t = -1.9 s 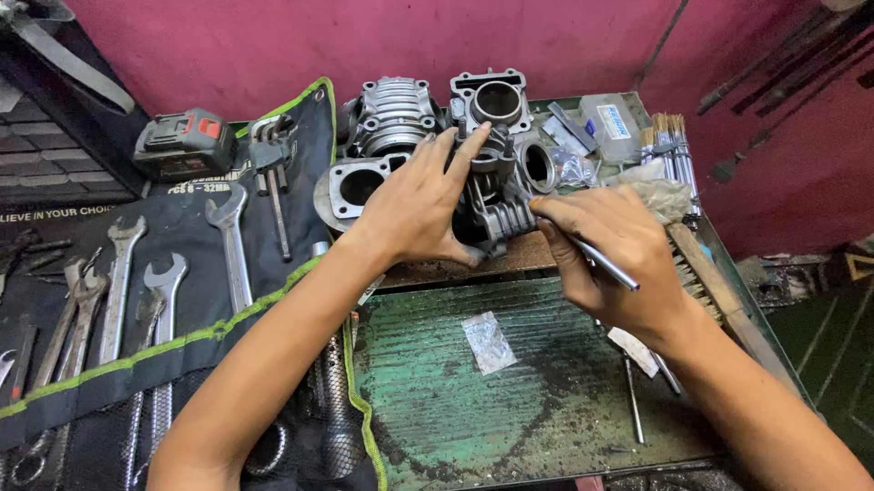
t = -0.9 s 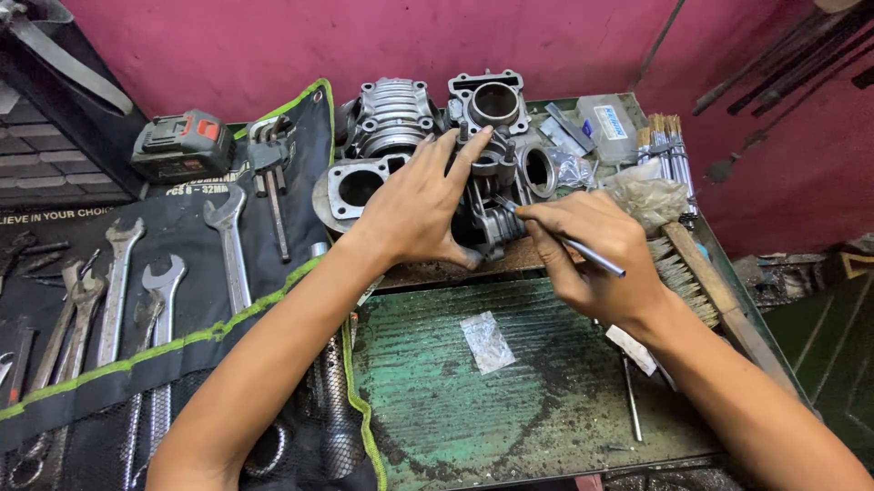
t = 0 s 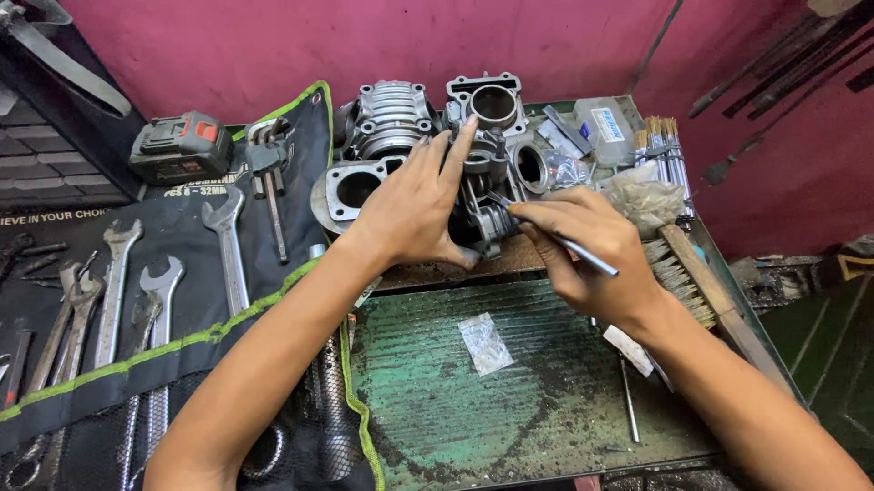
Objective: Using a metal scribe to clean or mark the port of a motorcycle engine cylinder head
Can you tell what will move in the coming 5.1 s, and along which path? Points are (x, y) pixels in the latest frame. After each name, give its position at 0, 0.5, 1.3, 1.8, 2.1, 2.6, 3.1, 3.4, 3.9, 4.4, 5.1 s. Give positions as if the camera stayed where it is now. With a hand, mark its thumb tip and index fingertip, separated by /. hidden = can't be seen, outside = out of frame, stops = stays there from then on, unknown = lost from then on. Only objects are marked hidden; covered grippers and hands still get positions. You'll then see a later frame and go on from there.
long metal scribe: (553, 233) (555, 234) (559, 240) (554, 236) (550, 241) (555, 251) (573, 233) (581, 227) (574, 244) (576, 267) (579, 252)
left hand: (476, 271)/(475, 118) (477, 270)/(476, 117) (473, 273)/(477, 122) (469, 282)/(486, 128) (470, 280)/(486, 127) (468, 278)/(486, 130) (466, 276)/(492, 139) (466, 272)/(492, 155) (467, 277)/(493, 160) (463, 278)/(489, 155) (464, 273)/(483, 158)
right hand: (526, 220)/(510, 212) (529, 221)/(516, 213) (528, 224)/(514, 210) (528, 222)/(512, 205) (526, 227)/(509, 209) (529, 239)/(512, 218) (540, 221)/(528, 216) (552, 220)/(535, 202) (545, 234)/(526, 213) (553, 258)/(534, 244) (555, 239)/(541, 215)

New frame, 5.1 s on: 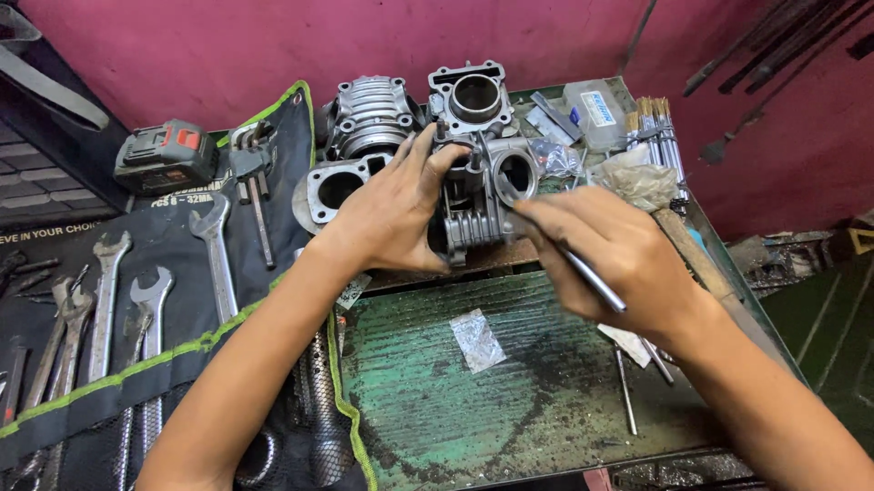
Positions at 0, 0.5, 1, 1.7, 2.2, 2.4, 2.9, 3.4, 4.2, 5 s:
long metal scribe: (559, 245) (566, 261) (570, 266) (572, 255) (559, 289) (532, 262) (537, 267) (536, 280) (552, 313) (545, 277)
right hand: (534, 232)/(518, 208) (538, 246)/(518, 221) (537, 266)/(529, 266) (535, 247)/(515, 235) (527, 273)/(510, 254) (517, 258)/(501, 233) (519, 259)/(504, 232) (516, 266)/(504, 249) (526, 299)/(544, 307) (520, 270)/(511, 238)

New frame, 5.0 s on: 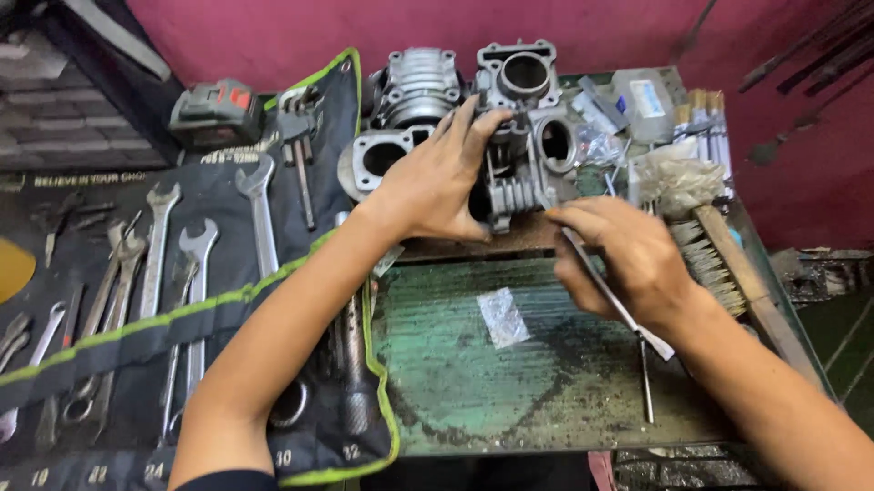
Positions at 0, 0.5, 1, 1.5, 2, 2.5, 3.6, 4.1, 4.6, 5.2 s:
long metal scribe: (582, 256) (566, 275) (584, 290) (564, 293) (577, 281) (549, 268) (573, 278) (584, 267) (578, 270) (584, 279)
right hand: (557, 247)/(552, 216) (536, 269)/(540, 261) (550, 283)/(562, 286) (540, 282)/(556, 289) (549, 266)/(551, 264) (523, 261)/(523, 253) (538, 273)/(545, 269) (548, 249)/(556, 251) (549, 249)/(554, 254) (557, 266)/(562, 272)

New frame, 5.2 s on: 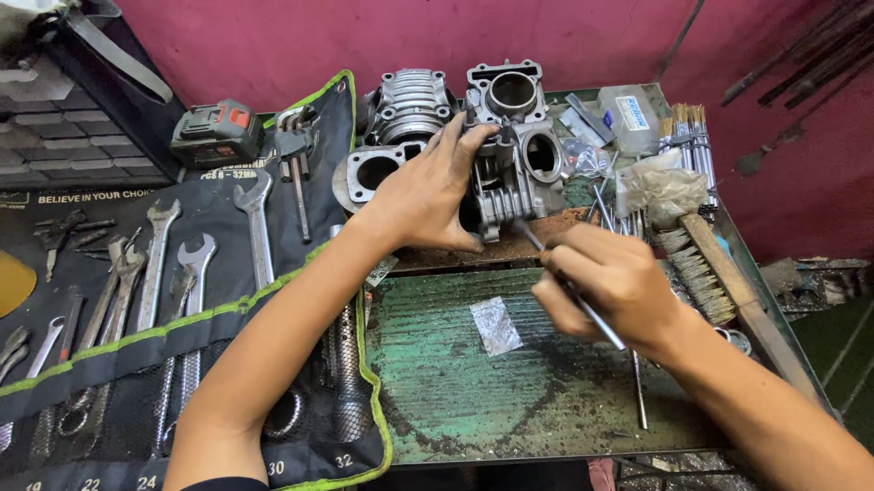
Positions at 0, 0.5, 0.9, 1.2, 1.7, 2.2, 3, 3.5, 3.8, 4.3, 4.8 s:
long metal scribe: (569, 285) (572, 279) (572, 281) (565, 279) (568, 288) (562, 280) (569, 254) (560, 270) (569, 268) (598, 284) (584, 263)
left hand: (480, 253)/(493, 128) (482, 253)/(493, 130) (481, 253)/(493, 130) (481, 253)/(493, 129) (481, 251)/(493, 129) (482, 252)/(494, 127) (479, 251)/(492, 128) (481, 251)/(494, 127) (483, 251)/(492, 129) (490, 248)/(493, 139) (504, 249)/(486, 136)
right hand: (543, 273)/(549, 279) (546, 265)/(556, 272) (548, 266)/(551, 271) (535, 258)/(541, 263) (541, 272)/(555, 280) (541, 268)/(550, 272) (545, 239)/(549, 242) (529, 255)/(542, 258) (537, 248)/(542, 250) (564, 260)/(569, 262) (559, 246)/(564, 249)

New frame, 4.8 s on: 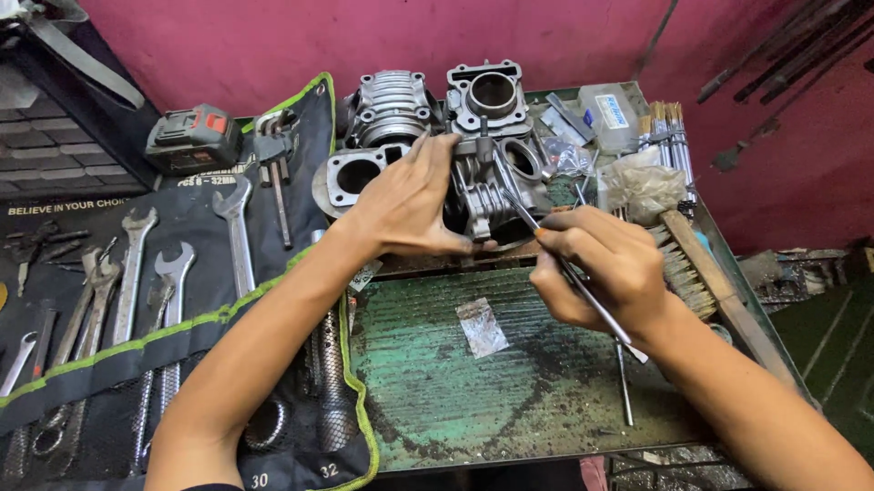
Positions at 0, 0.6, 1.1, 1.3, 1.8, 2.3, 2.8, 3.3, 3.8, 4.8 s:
long metal scribe: (563, 262) (553, 279) (567, 289) (544, 277) (532, 306) (540, 287) (532, 281) (542, 306) (538, 296) (533, 299)
left hand: (485, 250)/(464, 137) (482, 252)/(465, 133) (476, 258)/(461, 138) (478, 260)/(460, 140) (482, 268)/(462, 131) stops
right hand: (537, 245)/(542, 248) (523, 262)/(539, 273) (532, 276)/(535, 277) (517, 268)/(520, 268) (512, 295)/(514, 292) (516, 288)/(514, 270) (511, 282)/(516, 273) (519, 298)/(528, 297) (515, 285)/(518, 282) (511, 286)/(513, 283)

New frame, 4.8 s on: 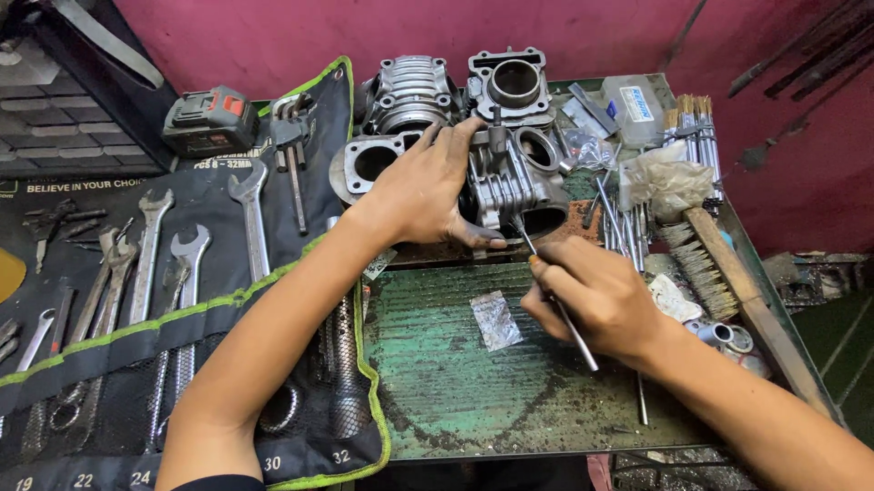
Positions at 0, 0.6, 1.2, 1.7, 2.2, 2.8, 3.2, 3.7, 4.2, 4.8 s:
long metal scribe: (556, 295) (555, 290) (565, 280) (551, 287) (543, 293) (538, 299) (550, 290) (538, 299) (542, 295) (553, 289)
right hand: (533, 280)/(535, 277) (531, 276)/(532, 265) (543, 266)/(539, 250) (529, 279)/(528, 262) (519, 286)/(518, 270) (515, 291)/(524, 276) (522, 282)/(526, 263) (518, 288)/(517, 275) (524, 286)/(526, 271) (526, 284)/(529, 263)

